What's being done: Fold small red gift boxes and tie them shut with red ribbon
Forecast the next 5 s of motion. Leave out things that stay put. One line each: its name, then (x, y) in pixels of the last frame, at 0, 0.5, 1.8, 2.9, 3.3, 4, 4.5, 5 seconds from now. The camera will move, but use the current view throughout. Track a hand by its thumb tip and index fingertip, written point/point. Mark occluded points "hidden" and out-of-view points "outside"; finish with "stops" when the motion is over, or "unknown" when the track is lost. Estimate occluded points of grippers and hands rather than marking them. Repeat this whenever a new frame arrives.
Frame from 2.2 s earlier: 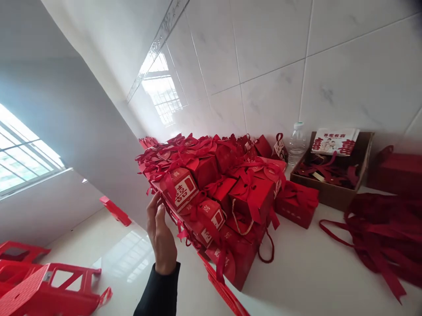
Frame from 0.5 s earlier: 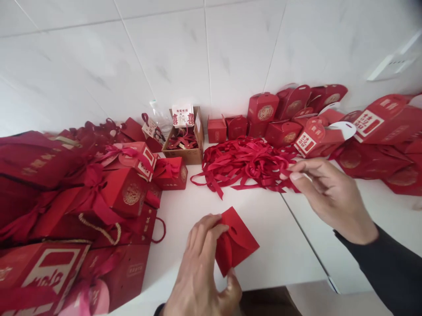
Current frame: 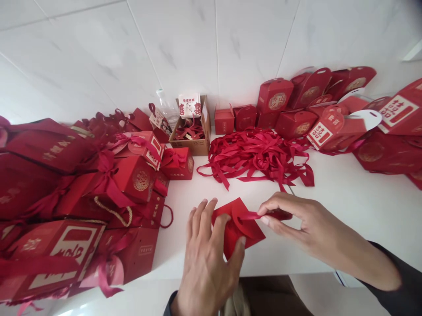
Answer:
small red gift box: (237, 226) (238, 225) (236, 227) (228, 232) (227, 232) (226, 232) (229, 230) (234, 228)
red satin ribbon: (270, 214) (270, 219) (256, 214) (235, 222) (231, 223) (230, 224) (229, 222) (224, 225)
left hand: (232, 236)/(232, 221) (226, 229)/(233, 211) (231, 224)/(238, 227) (210, 236)/(204, 219) (207, 237)/(203, 220) (209, 236)/(203, 220) (190, 229)/(199, 235) (203, 228)/(207, 236)
right hand: (262, 215)/(260, 220) (262, 221)/(258, 225) (249, 218)/(239, 211) (224, 221)/(225, 229) (223, 221)/(224, 231) (221, 222)/(225, 233) (228, 225)/(221, 215) (229, 229)/(224, 220)

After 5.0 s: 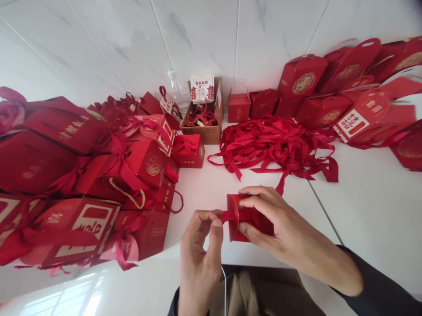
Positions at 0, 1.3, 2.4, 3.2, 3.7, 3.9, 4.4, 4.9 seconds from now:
small red gift box: (249, 219) (257, 220) stops
red satin ribbon: (237, 214) (253, 213) (254, 214) (257, 202) (250, 201) (267, 219) (259, 214) (259, 213)
left hand: (216, 216)/(220, 224) (205, 207)/(203, 209) (232, 211)/(234, 216) (252, 199)/(258, 203) (245, 193)/(256, 210) (254, 206)/(257, 209) (249, 206)/(258, 208) (248, 208)/(265, 206)
right hand: (243, 219)/(237, 210) (276, 213)/(271, 208) (275, 205)/(267, 205) (270, 200)/(267, 197) (267, 193)/(255, 182) (278, 195)/(262, 194) (259, 204)/(247, 202) (259, 203)/(247, 203)

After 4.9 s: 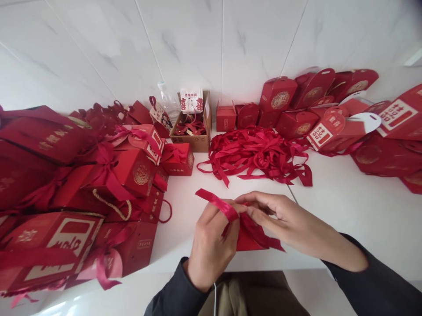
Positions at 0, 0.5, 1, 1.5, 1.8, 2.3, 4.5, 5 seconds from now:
left hand: (233, 214)/(248, 211) (225, 225)/(232, 212) (208, 225)/(210, 211) (221, 173)/(224, 157) (217, 180)/(222, 179) (224, 231)/(226, 233) (214, 225)/(215, 227) (213, 225)/(215, 227)
right hand: (243, 209)/(233, 209) (263, 204)/(262, 208) (276, 203)/(275, 205) (253, 199)/(242, 168) (259, 191)/(248, 172) (260, 207)/(251, 198) unknown

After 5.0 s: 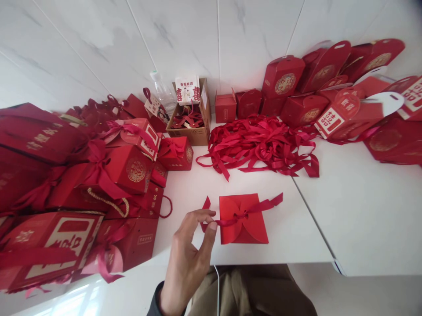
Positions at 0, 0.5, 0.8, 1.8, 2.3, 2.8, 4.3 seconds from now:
left hand: (211, 222)/(214, 223) (197, 229)/(198, 245) (207, 219)/(212, 209) (224, 199)/(228, 209) (225, 199)/(229, 209) (230, 200)/(232, 206) (229, 199)/(236, 206)

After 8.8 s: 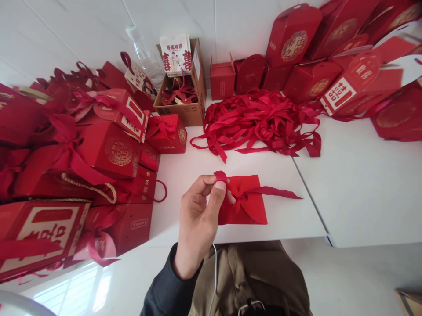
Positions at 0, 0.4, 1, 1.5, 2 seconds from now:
left hand: (222, 180)/(228, 187) (222, 179)/(226, 187) (220, 180)/(226, 186) (211, 188)/(207, 200) (236, 186)/(236, 176)

